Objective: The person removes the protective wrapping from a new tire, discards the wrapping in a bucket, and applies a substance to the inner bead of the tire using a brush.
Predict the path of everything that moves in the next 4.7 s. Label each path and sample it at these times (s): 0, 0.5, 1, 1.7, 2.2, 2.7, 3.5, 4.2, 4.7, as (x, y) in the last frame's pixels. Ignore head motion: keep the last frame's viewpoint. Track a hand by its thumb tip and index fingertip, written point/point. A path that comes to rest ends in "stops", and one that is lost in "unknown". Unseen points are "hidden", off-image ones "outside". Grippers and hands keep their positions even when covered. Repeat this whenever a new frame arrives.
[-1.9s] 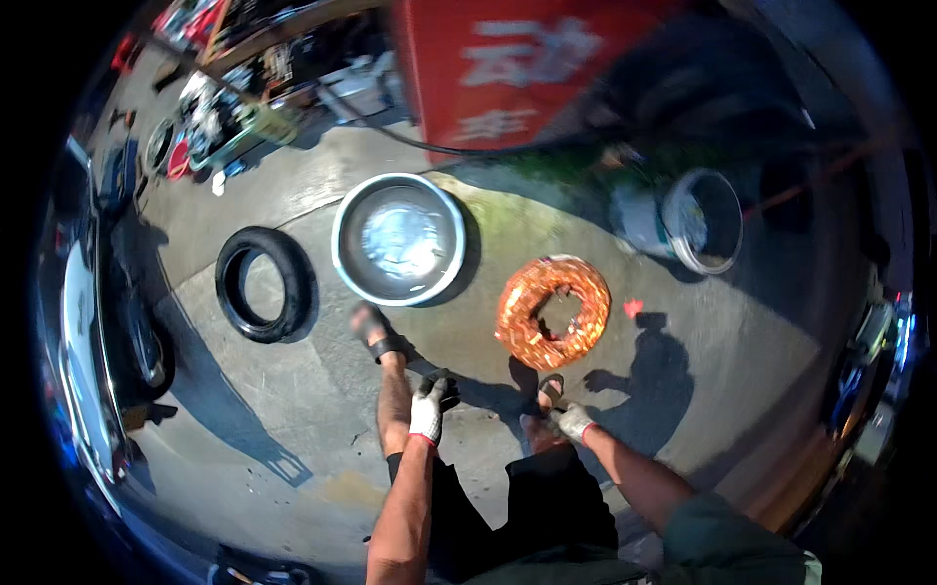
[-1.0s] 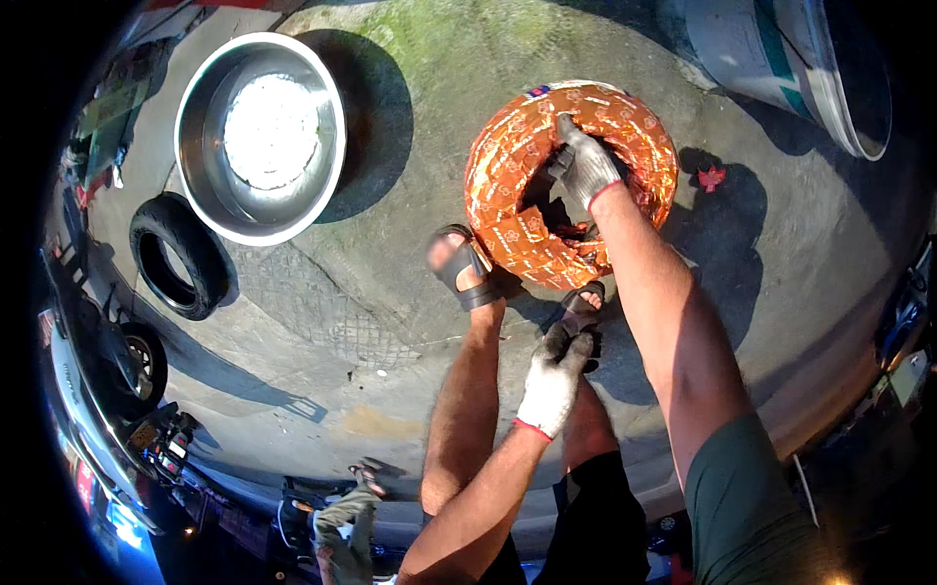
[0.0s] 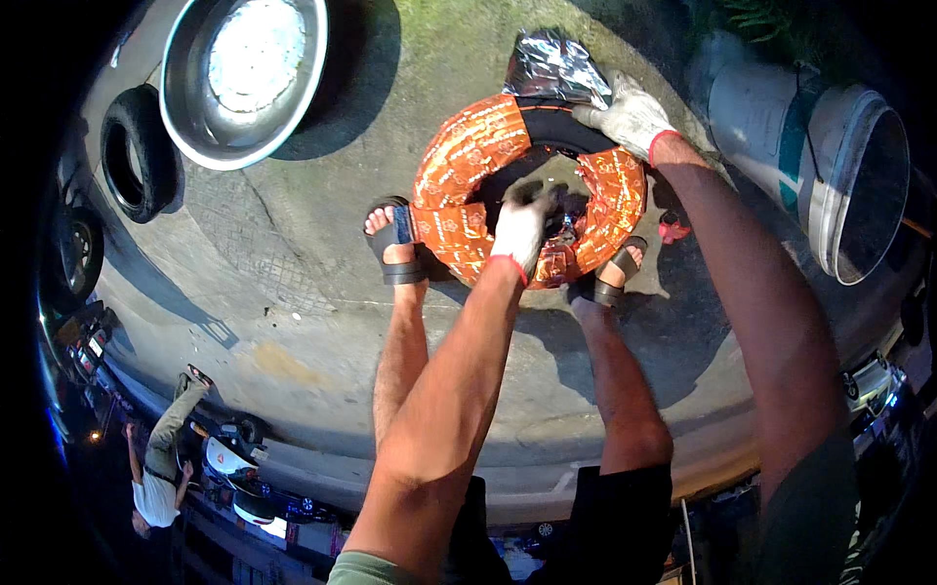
new black tire: (530, 190) (553, 202) (549, 219) (570, 245) (506, 250) (495, 254) (438, 233) (620, 142) (658, 147)
orange foil tire wrapping: (527, 190) (545, 202) (490, 193) (582, 155) (615, 221) (571, 203) (635, 248) (734, 359) (765, 396)
long orange foil strip: hidden hidden hidden hidden hidden hidden (574, 300) (657, 244) (682, 247)
small black tire spacer: hidden hidden hidden hidden hidden hidden (551, 153) (685, 128) (710, 132)
left hand: (549, 193)/(543, 182) (581, 194)/(573, 201) (533, 262)/(555, 238) (476, 243)/(525, 218) (392, 261)/(449, 239) (479, 343)/(399, 269) (396, 393)/(237, 299) (598, 136)/(451, 46) (634, 173)/(533, 35)
right hand: (581, 110)/(604, 69) (566, 97)/(572, 93) (596, 172)/(602, 177) (616, 200)/(609, 206) (717, 232)/(719, 239) (557, 165)/(604, 125) (728, 293)/(731, 283) (771, 425)/(765, 429) (780, 438)/(781, 421)

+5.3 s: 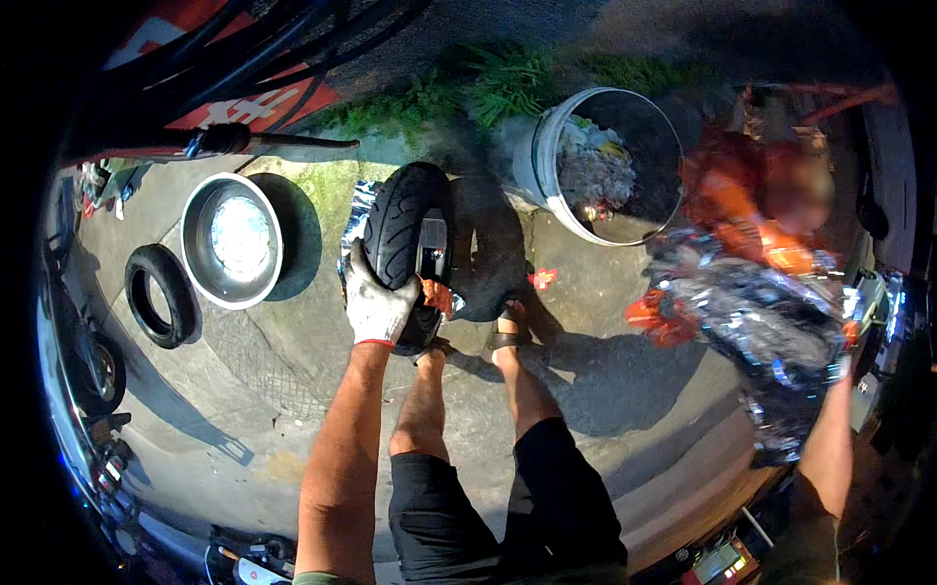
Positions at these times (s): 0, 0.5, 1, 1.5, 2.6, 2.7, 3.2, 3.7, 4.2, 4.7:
new black tire: (408, 256) (415, 251) (416, 250) (410, 248) (384, 255) (384, 253) (312, 336) (289, 363) (329, 274) (356, 244)
orange foil tire wrapping: (750, 285) (632, 178) (586, 171) (577, 169) (560, 173) stops
long orange foil strip: (438, 297) (444, 287) (448, 278) (438, 275) (619, 131) (621, 123) (556, 109) (556, 109) (556, 109) hidden
torn silver and orange foil strip: (357, 216) (357, 216) (357, 216) (357, 216) (357, 216) (357, 216) (357, 216) (354, 243) (552, 223) (537, 114)
small black tire spacer: (433, 234) (438, 227) (444, 222) (432, 221) (399, 229) (399, 228) (324, 287) (299, 318) hidden hidden
left hand: (409, 278)/(356, 242) (413, 275)/(358, 239) (410, 278)/(354, 246) (408, 280)/(350, 251) (389, 289)/(334, 263) (391, 286)/(335, 260) (330, 396)/(263, 391) (312, 412)/(255, 414) (356, 318)/(295, 308) (378, 289)/(312, 270)
right hand: (795, 299)/(799, 282) (738, 190)/(741, 169) (567, 182)/(568, 174) (563, 179)/(561, 174) (677, 170)/(673, 150) (682, 161)/(679, 142) (515, 215)/(510, 197) (362, 191)/(359, 183) (636, 171)/(627, 156) (646, 149)/(649, 137)

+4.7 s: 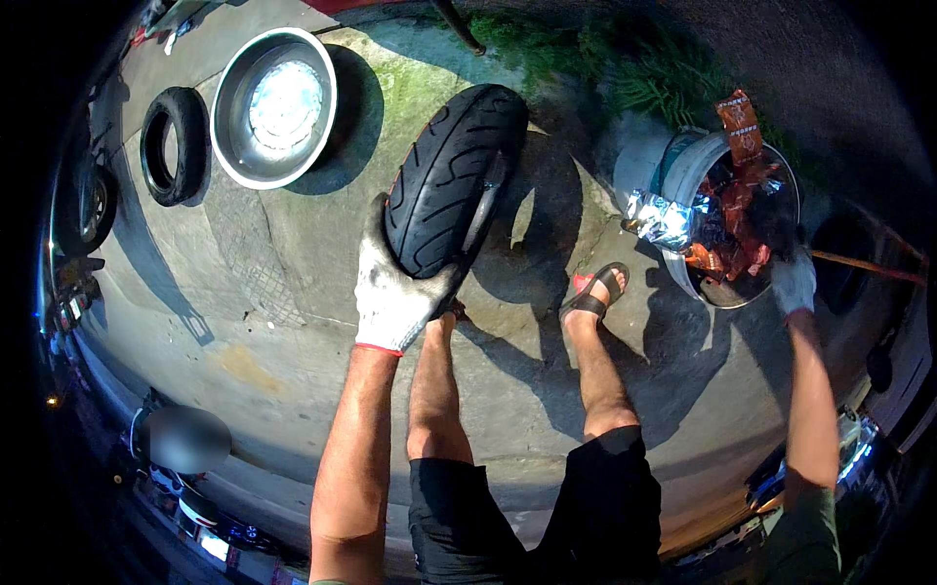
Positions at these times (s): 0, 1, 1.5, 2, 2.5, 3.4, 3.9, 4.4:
new black tire: (455, 190) (486, 266) (502, 271) (530, 320) (561, 319) (495, 306) (501, 314) (469, 308)
left hand: (460, 262)/(378, 198) (495, 363)/(401, 293) (496, 393)/(409, 314) (488, 446)/(432, 353) (509, 440)/(453, 360) (507, 407)/(400, 336) (496, 402)/(406, 329) (458, 402)/(367, 347)
right hand: (786, 248)/(792, 236) (544, 312)/(559, 271) (570, 315)/(554, 305) (496, 316)/(458, 313) (538, 345)/(519, 325) (516, 242)/(521, 233) (526, 327)/(519, 319) (754, 293)/(772, 273)

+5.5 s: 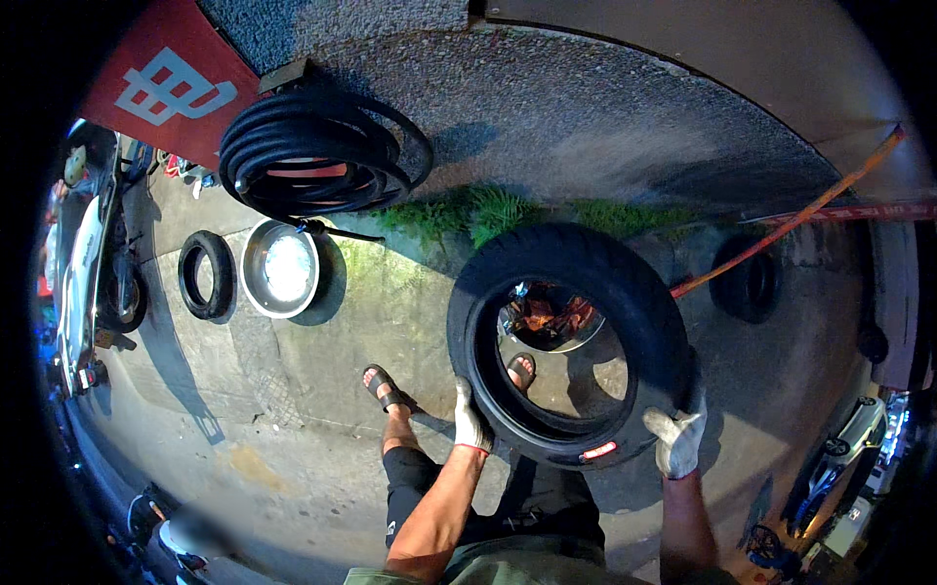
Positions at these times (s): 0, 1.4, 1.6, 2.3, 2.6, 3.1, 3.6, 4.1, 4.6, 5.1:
new black tire: (568, 345) (660, 343) (669, 350) (655, 347) (668, 356) (672, 406) (718, 405) (625, 454) (479, 448) (469, 391)
left hand: (461, 374)/(493, 366) (494, 350)/(534, 336) (500, 357)/(533, 342) (506, 365)/(553, 354) (492, 382)/(533, 362) (718, 404)/(720, 362) (669, 401)/(668, 358) (528, 371)/(503, 335) (427, 366)/(454, 350) (352, 424)/(383, 398)
right hand: (648, 418)/(689, 364) (729, 464)/(771, 436) (732, 467)/(766, 441) (797, 459)/(778, 413) (806, 443)/(789, 389) (802, 467)/(794, 399) (823, 495)/(827, 418) (685, 566)/(666, 470) outside/(507, 523) (677, 377)/(591, 369)

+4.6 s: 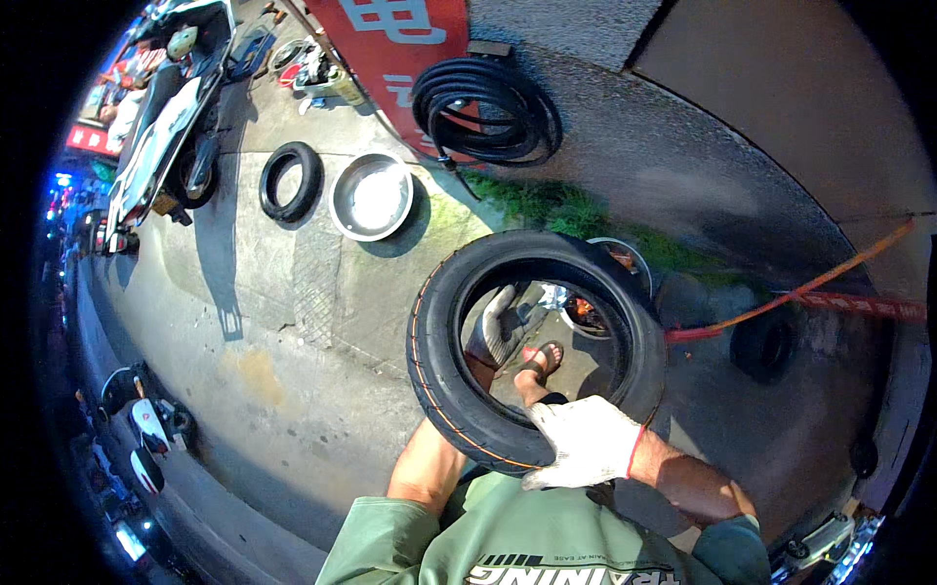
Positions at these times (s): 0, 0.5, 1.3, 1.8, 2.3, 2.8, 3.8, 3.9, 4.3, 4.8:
new black tire: (536, 351) (549, 298) (298, 279) (264, 323) (198, 218) (171, 123) (209, 5) outside outside outside
left hand: (506, 289)/(528, 285) (424, 320)/(455, 309) (217, 324)/(208, 304) (230, 361)/(251, 355) (170, 290)/(170, 267) (126, 165)/(138, 161) (179, 7)/(193, 3) outside outside outside
right hand: (533, 480)/(544, 412) (690, 299)/(641, 284) (421, 245)/(401, 249) (280, 242)/(295, 240) (262, 129)/(256, 133) (235, 65)/(234, 71) (240, 2)/(244, 2) (246, 3)/(251, 2) outside outside

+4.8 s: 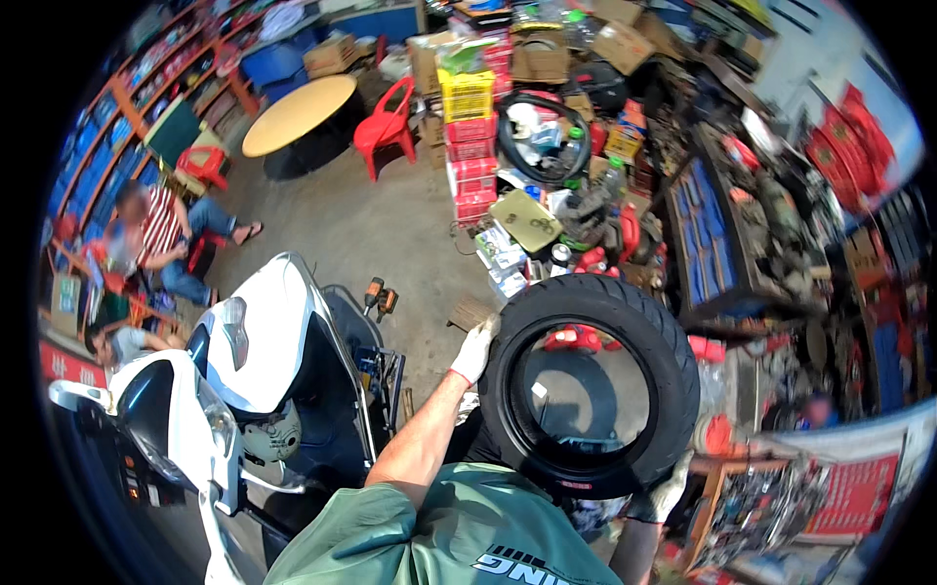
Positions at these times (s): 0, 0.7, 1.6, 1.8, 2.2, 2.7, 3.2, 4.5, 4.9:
new black tire: (589, 385) (409, 250) (378, 379) (405, 432) (464, 504) (466, 524) (466, 523) (481, 538) (475, 539)
left hand: (490, 316)/(497, 315) (352, 336)/(370, 319) (421, 389)/(418, 387) (447, 403)/(441, 400) (479, 466)/(496, 490) (469, 519)/(481, 543) (450, 535)/(459, 559) (542, 536)/(530, 539) (537, 537)/(522, 540)
right hand: (687, 453)/(674, 436) (467, 151)/(455, 164) (366, 367)/(361, 377) (382, 428)/(387, 427) (437, 516)/(450, 516) (442, 541)/(450, 544) (513, 491)/(513, 497) (447, 518)/(430, 530) (444, 518)/(421, 531)

